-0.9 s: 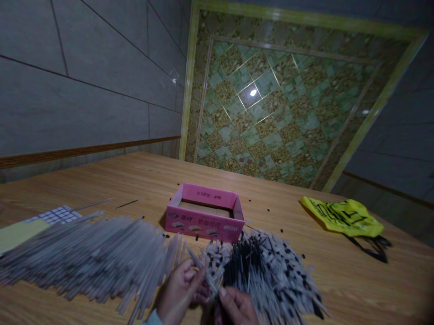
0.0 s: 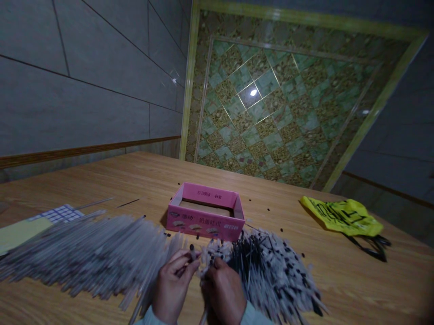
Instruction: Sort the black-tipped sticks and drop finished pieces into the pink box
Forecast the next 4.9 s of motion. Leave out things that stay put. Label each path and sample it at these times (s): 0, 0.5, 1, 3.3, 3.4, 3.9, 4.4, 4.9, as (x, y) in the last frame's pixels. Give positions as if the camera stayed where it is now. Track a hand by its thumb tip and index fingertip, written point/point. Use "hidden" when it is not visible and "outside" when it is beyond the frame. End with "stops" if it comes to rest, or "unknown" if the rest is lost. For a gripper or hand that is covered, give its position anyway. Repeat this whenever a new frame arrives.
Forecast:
translucent tube with dark core: (196, 256) (193, 258) (196, 260) (200, 262) (211, 249) (205, 207) hidden hidden
left hand: (199, 260)/(202, 256) (194, 253)/(195, 251) (199, 255)/(196, 251) (202, 256)/(202, 256) (202, 256)/(204, 254) unknown
right hand: (211, 282)/(206, 283) (226, 268)/(226, 259) (225, 270)/(224, 270) unknown

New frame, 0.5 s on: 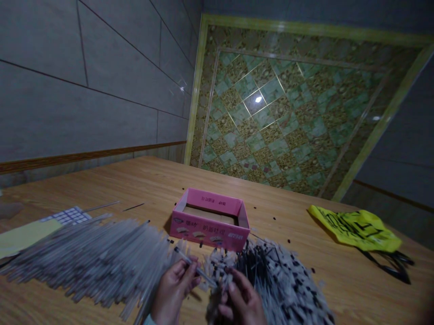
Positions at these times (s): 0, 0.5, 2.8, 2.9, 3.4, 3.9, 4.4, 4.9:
translucent tube with dark core: (196, 268) (200, 270) (203, 274) (214, 260) (210, 214) hidden hidden hidden
left hand: (197, 263)/(198, 261) (202, 266)/(199, 261) (205, 267)/(206, 266) (206, 267)/(207, 265) unknown
right hand: (230, 281)/(230, 272) (229, 284)/(228, 284) unknown

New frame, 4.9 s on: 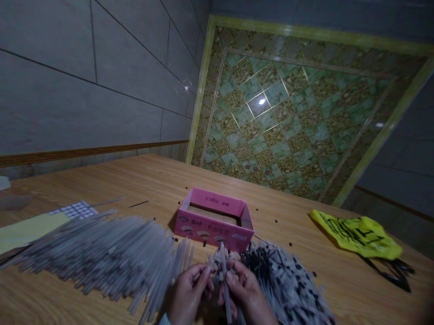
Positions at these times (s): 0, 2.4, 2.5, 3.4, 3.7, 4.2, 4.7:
translucent tube with dark core: (226, 283) (213, 281) (214, 282) (208, 272) (209, 273) (215, 278) (214, 279)
left hand: (213, 267)/(217, 273) (210, 268)/(208, 267) (212, 270)/(210, 271) (204, 268)/(203, 263) (208, 267)/(205, 266) (214, 267)/(212, 270) (216, 270)/(211, 274)

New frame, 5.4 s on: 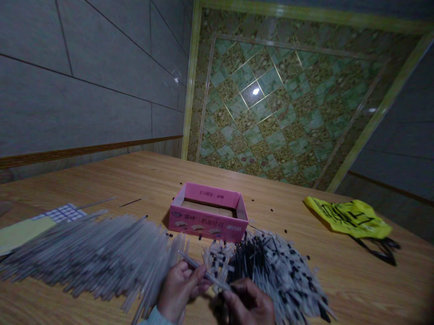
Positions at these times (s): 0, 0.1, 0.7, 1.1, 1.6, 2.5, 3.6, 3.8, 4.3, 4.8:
translucent tube with dark core: (205, 274) (205, 272) (206, 273) (204, 280) (212, 297) (215, 299) (205, 274) (203, 271) (200, 267) (203, 270)
left hand: (208, 265)/(201, 269) (209, 264)/(202, 268) (209, 265)/(203, 269) (209, 265)/(211, 260) (214, 285)/(218, 286) (217, 289)/(217, 284) (211, 266)/(206, 263) (209, 265)/(205, 264) (194, 256)/(190, 255) (205, 262)/(201, 261)
right hand: (227, 291)/(229, 298) (227, 290)/(230, 297) (228, 287)/(231, 293) (241, 276)/(237, 272) (244, 272)/(239, 271) (236, 269)/(230, 269) (225, 290)/(225, 292) (231, 284)/(227, 270) (244, 285)/(244, 289) (225, 308)/(222, 294)

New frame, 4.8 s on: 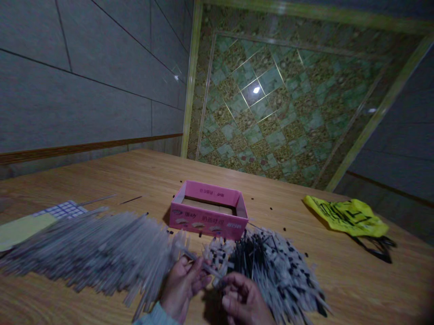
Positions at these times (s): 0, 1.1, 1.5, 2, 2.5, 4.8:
right hand: (226, 302)/(222, 289) (226, 289)/(226, 278) (225, 289)/(226, 286) (226, 289)/(227, 285) (226, 288)/(227, 284) (229, 279)/(227, 307)

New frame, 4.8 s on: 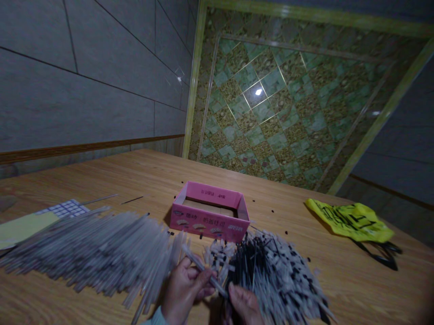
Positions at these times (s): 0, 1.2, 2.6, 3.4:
translucent tube with dark core: (205, 272) (215, 263) (208, 280) (214, 276)
left hand: (213, 266)/(202, 265) (199, 253)/(199, 255) (196, 254)/(198, 260) (198, 259)/(196, 258)
right hand: (230, 283)/(227, 311) (231, 286)/(225, 291) unknown

